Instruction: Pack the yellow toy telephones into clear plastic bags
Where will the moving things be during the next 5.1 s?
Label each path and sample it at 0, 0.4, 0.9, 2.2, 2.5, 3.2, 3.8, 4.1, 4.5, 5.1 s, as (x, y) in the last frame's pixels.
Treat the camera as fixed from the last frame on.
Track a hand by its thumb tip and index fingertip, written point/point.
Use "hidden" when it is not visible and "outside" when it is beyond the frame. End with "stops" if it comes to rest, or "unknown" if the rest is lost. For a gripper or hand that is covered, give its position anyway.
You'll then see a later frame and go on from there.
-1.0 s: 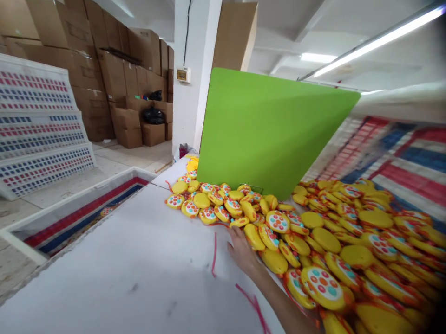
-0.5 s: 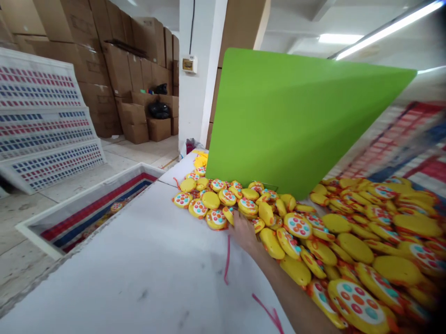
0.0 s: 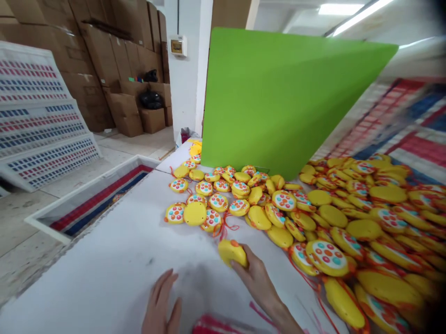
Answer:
yellow toy telephone: (232, 252) (245, 295) (238, 319) outside outside outside outside outside outside outside
clear plastic bag: (220, 327) (220, 327) (220, 327) outside outside outside outside outside outside outside
left hand: (173, 298)/(177, 278) (225, 302)/(236, 277) (220, 322)/(237, 309) outside outside outside outside outside outside outside
right hand: (235, 258)/(233, 249) (247, 306)/(241, 279) (237, 325)/(234, 312) outside outside outside outside outside outside outside

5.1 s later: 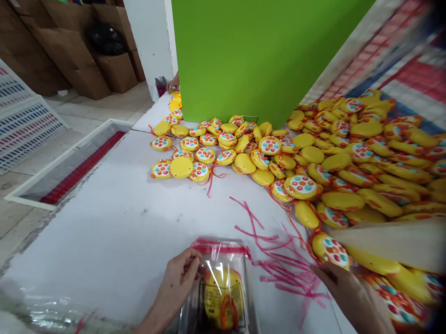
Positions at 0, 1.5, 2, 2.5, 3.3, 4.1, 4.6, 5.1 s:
yellow toy telephone: (223, 297) (57, 157) hidden hidden hidden hidden hidden hidden
yellow toy telephone: (181, 166) (181, 166) (185, 164) (199, 202) (210, 243) (204, 239) (223, 241) (247, 258)
clear plastic bag: (222, 291) (57, 157) hidden hidden hidden hidden hidden hidden
clear plastic bag: hidden (216, 287) (216, 287) (216, 287) (216, 287) (216, 287) (216, 287) (226, 297)
left hand: (201, 258)/(203, 265) (72, 192)/(57, 182) (186, 171)/(179, 155) (194, 208)/(197, 197) (212, 248)/(215, 234) (199, 237)/(197, 222) (204, 259)/(208, 252) (216, 283)/(226, 269)

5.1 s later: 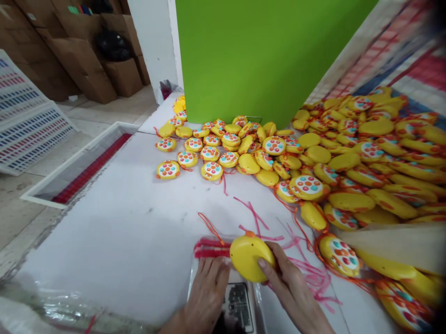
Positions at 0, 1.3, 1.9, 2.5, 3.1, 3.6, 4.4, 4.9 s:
yellow toy telephone: (252, 258) (256, 269) (231, 261) (235, 280) (229, 314) (232, 311) (235, 305) (235, 303)
clear plastic bag: (231, 297) (231, 304) (234, 310) (224, 312) (227, 311) (229, 309) (233, 302) (233, 298)
left hand: (221, 283)/(231, 269) (218, 282)/(226, 277) (235, 288)/(238, 284) (212, 260)/(213, 270) (219, 270)/(227, 268) (219, 270)/(230, 269) (215, 266)/(215, 272) (214, 265)/(212, 272)
right hand: (261, 258)/(259, 249) (270, 280)/(268, 251) (245, 270)/(240, 244) (250, 276)/(236, 253) (225, 264)/(219, 272) (231, 257)/(226, 264) (236, 267)/(218, 262) (286, 257)/(279, 236)

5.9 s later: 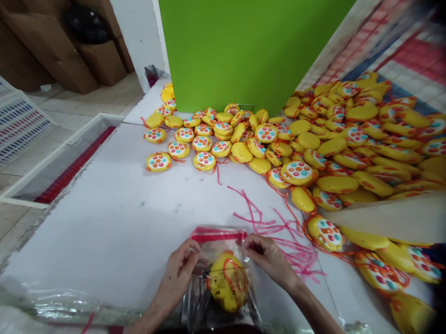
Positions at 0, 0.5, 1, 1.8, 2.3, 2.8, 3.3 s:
yellow toy telephone: (229, 281) (223, 282) (20, 142) hidden hidden hidden hidden
clear plastic bag: (225, 277) (222, 278) (20, 142) hidden hidden hidden hidden
left hand: (203, 252)/(200, 257) (194, 255)/(183, 264) (139, 218)/(139, 207) (179, 230)/(184, 221) (186, 228)/(190, 222) (184, 226)/(189, 223) (183, 213)/(188, 208)
right hand: (246, 249)/(247, 254) (251, 251)/(244, 255) (271, 231)/(265, 218) (220, 182)/(219, 182) (224, 180)/(224, 179) (223, 180)/(222, 181) (221, 180)/(220, 183)

